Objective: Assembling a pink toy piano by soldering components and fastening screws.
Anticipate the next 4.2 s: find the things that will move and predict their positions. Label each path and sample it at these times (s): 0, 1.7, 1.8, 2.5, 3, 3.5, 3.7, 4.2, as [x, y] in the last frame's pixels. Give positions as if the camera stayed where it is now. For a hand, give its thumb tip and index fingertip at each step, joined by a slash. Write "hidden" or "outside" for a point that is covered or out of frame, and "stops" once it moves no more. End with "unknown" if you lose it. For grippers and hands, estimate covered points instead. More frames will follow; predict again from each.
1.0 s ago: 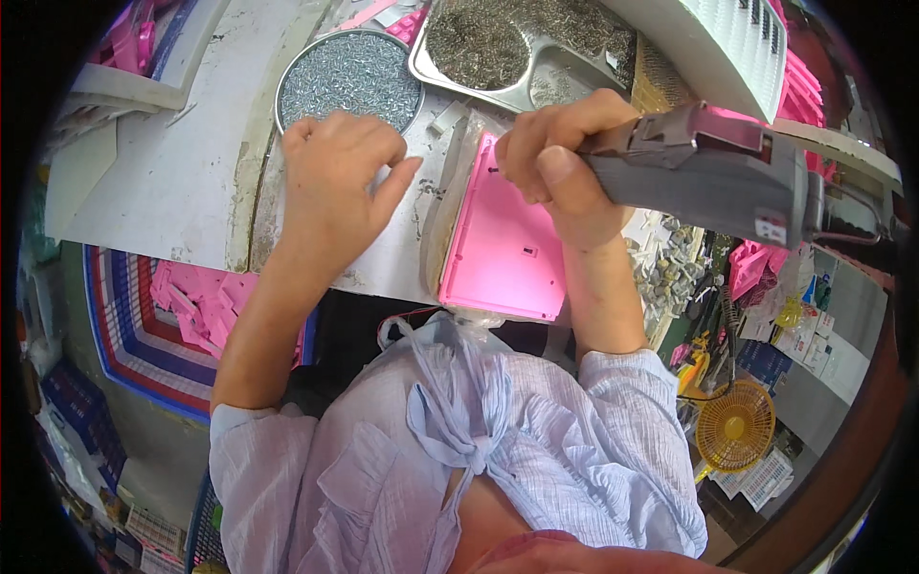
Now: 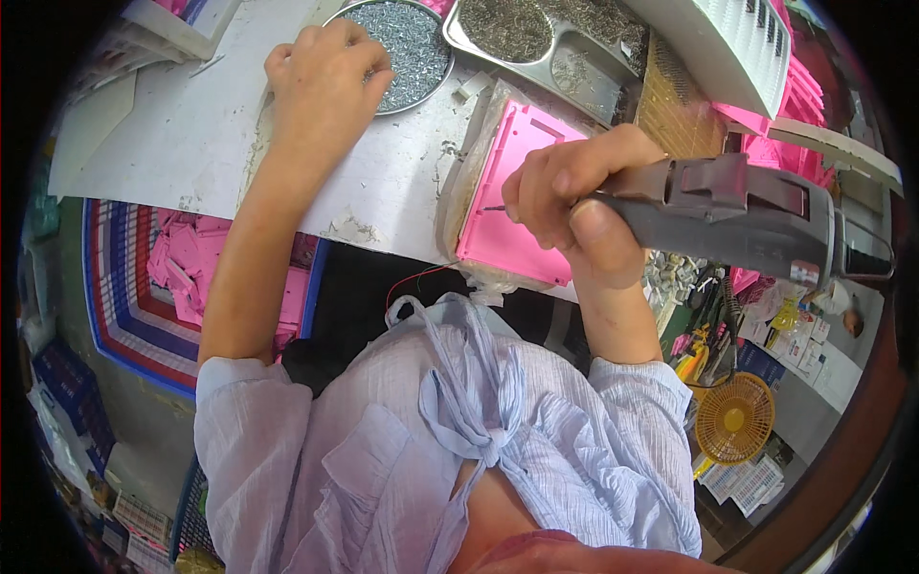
grey electric screwdriver: [696, 215] [627, 346] [731, 314] [758, 277] [775, 343] [792, 263] [787, 253] [795, 243]
pink toy piano case: [517, 194] [517, 194] [517, 194] [544, 197] [545, 213] [217, 312] [244, 317] hidden
left hand: [386, 71]/[373, 63] [465, 276]/[502, 214] [472, 261]/[505, 209] [524, 226]/[549, 197] [566, 159]/[582, 128] [212, 325]/[212, 337] [249, 280]/[238, 288] unknown
right hand: [570, 214]/[569, 171] [487, 303]/[496, 283] [644, 301]/[640, 260] [689, 225]/[683, 216] [760, 336]/[756, 295] [771, 248]/[763, 212] [763, 238]/[750, 201] [759, 248]/[750, 167]

